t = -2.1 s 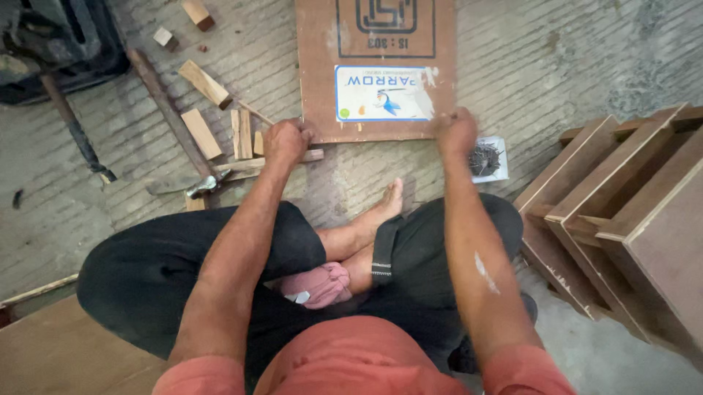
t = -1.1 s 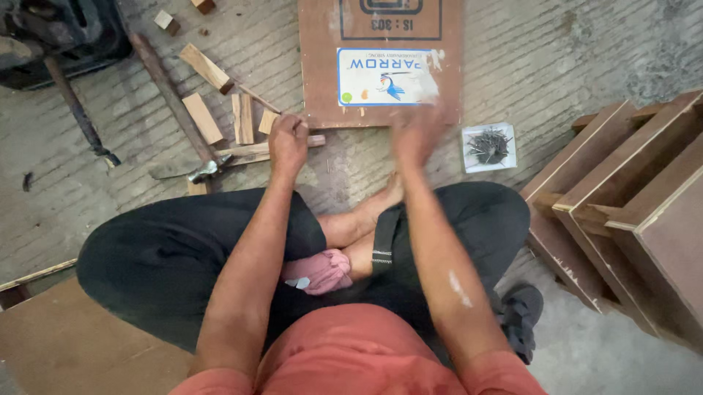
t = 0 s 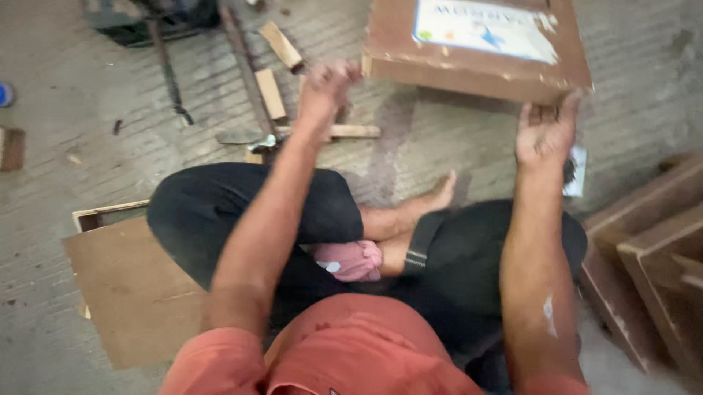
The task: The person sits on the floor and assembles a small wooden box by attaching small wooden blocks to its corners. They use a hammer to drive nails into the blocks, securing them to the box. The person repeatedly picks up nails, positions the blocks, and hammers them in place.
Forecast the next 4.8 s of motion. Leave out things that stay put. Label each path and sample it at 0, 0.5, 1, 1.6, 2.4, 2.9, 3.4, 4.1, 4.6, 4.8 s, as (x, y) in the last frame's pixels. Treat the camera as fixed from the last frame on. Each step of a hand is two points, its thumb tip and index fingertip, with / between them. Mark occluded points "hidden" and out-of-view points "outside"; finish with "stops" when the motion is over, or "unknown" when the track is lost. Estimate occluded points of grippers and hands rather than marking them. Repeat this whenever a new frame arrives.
brown plywood box with sticker: (475, 35) (488, 19) (472, 35) (447, 32) (437, 27) (434, 22) (437, 32) (439, 35) (436, 29) (428, 25)
wooden block with dark grain: (281, 46) (281, 46) (284, 43) (437, 116) (493, 120) (483, 122) (499, 128) (492, 127) stops
left hand: (345, 69)/(351, 72) (369, 116)/(368, 101) (297, 61)/(262, 34) (430, 135)/(428, 116) (494, 122)/(483, 109) (464, 127)/(463, 106) (462, 122)/(478, 118) (460, 124)/(470, 112) (453, 115)/(474, 127) (458, 110)/(482, 122)
right hand: (581, 94)/(566, 82) (587, 89)/(579, 75) (582, 97)/(580, 84) (535, 106)/(534, 107) (528, 107)/(522, 105) (530, 99)/(527, 95) (525, 94)/(527, 96) (528, 94)/(529, 97) (530, 94)/(528, 97) (527, 93)/(518, 98)

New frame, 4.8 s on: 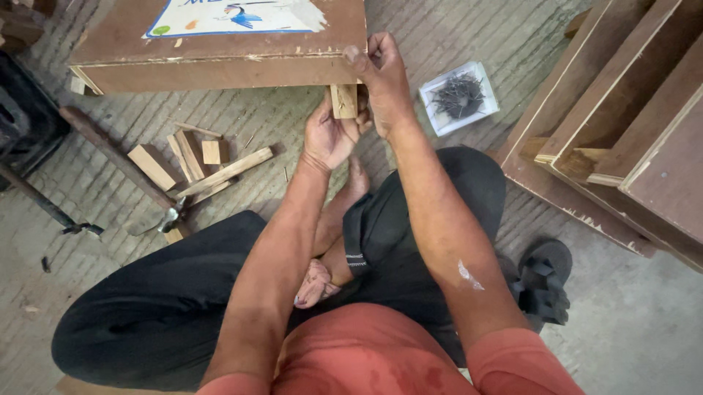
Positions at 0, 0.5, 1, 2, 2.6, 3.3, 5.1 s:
brown plywood box with sticker: (228, 31) (230, 28) (234, 30) (239, 28) (229, 36) (250, 64) (91, 85)
wooden block with dark grain: (344, 101) (346, 98) (345, 99) (348, 96) (350, 91) (357, 85) (231, 86)
left hand: (325, 90)/(356, 90) (322, 97)/(347, 86) (346, 113)/(338, 76) (335, 91)/(360, 83) (332, 84)/(358, 79) (335, 84)/(358, 75) (124, 64)/(167, 28)
right hand: (357, 50)/(367, 51) (363, 43)/(369, 49) (360, 47)/(369, 54) (361, 39)/(372, 52) (369, 32)/(372, 19) (385, 34)/(371, 23) unknown

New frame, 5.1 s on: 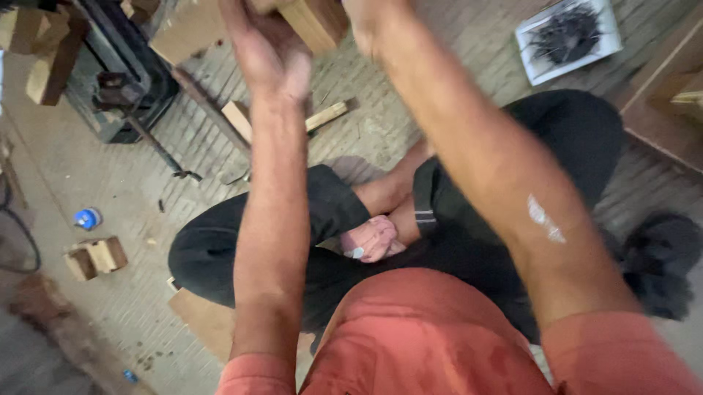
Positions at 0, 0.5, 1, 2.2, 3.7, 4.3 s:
brown plywood box with sticker: (198, 24) (279, 38) (335, 16) outside (347, 10) (340, 14)
wooden block with dark grain: (315, 22) (368, 85) hidden hidden hidden hidden
left hand: outside (300, 67)/(322, 37) (369, 65)/(380, 31) (373, 53)/(372, 29) (383, 53)/(382, 45) (389, 49)/(385, 44)

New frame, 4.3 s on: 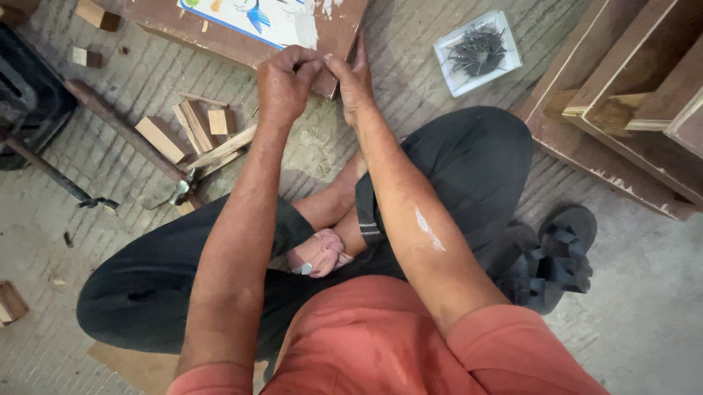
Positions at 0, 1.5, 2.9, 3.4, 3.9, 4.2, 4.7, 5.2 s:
brown plywood box with sticker: (264, 24) outside outside outside stops
wooden-handled hammer: (132, 137) (132, 137) (132, 137) (132, 137) (118, 129) (67, 133) (245, 120) (258, 123)
small metal nail: (317, 60) hidden (333, 38) (332, 46) (331, 52) (328, 53) stops
left hand: (317, 62)/(314, 57) (325, 40)/(319, 44) (322, 44)/(333, 38) (174, 119)/(176, 114) (163, 159)/(173, 150) (178, 146)/(178, 136) (267, 128)/(260, 122) (276, 139)/(260, 99)
right hand: (324, 52)/(357, 15) (331, 29)/outside (331, 37)/(326, 20) (335, 46)/(341, 39) (332, 59)/(335, 51) (328, 61)/(332, 54) stops

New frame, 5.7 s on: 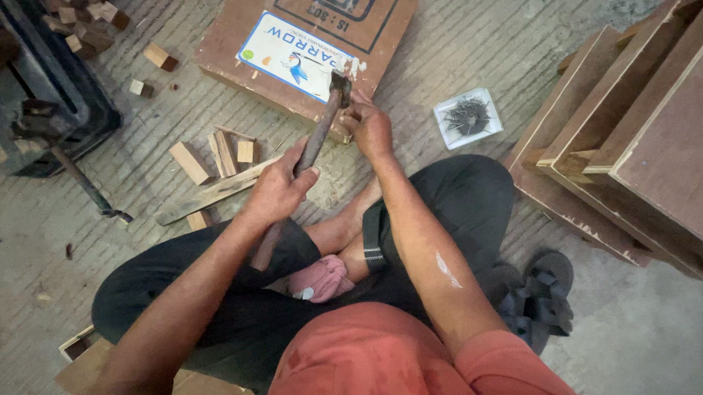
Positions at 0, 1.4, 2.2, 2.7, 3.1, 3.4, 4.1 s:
brown plywood box with sticker: (309, 44) (307, 46) (306, 47) (311, 47) (324, 48) (311, 44) (312, 43)
wooden-handled hammer: (306, 159) (305, 168) (334, 154) (331, 102) (283, 95) (342, 161) (245, 80)
left hand: (316, 172)/(305, 140) (314, 178)/(302, 151) (318, 184)/(313, 157) (305, 190)/(298, 147) (279, 206)/(295, 193) (320, 183)/(316, 154) (243, 209)/(252, 175)
right hand: (341, 119)/(348, 115) (352, 94)/(353, 87) (356, 95)/(354, 90) (354, 97)/(354, 92) (354, 94)/(357, 87) (349, 97)/(348, 97) (351, 95)/(354, 91)

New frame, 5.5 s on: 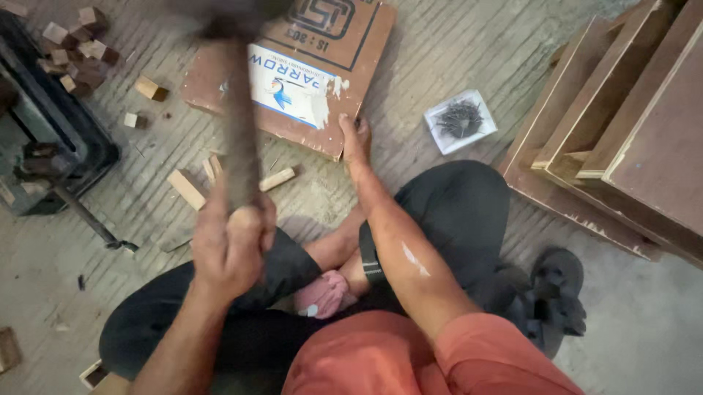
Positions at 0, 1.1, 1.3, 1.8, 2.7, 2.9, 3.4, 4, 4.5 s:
brown plywood box with sticker: (294, 64) (292, 59) (289, 56) (289, 56) (308, 55) (313, 60) (309, 61) (314, 52) (317, 46)
pale smooth wooden block: (187, 189) (187, 189) (187, 189) (187, 189) (187, 189) (187, 189) (183, 179) (183, 174) (276, 160)
wooden-handled hammer: (242, 137) (291, 250) (311, 252) (342, 253) stops
left hand: (249, 220)/(258, 196) (306, 241)/(305, 247) (324, 242)/(330, 259) (229, 127)/(231, 127) (318, 123)/(316, 126) (315, 164)/(305, 153) (197, 177)/(181, 184) (193, 166)/(183, 168) (285, 157)/(278, 149)
right hand: (341, 109)/(345, 102) (343, 109)/(354, 100) (317, 135)/(347, 104) (331, 155)/(332, 124) (390, 55)/(419, 45) (375, 86)/(399, 63) (326, 144)/(338, 131) (322, 125)/(329, 114) (327, 112)/(330, 106)

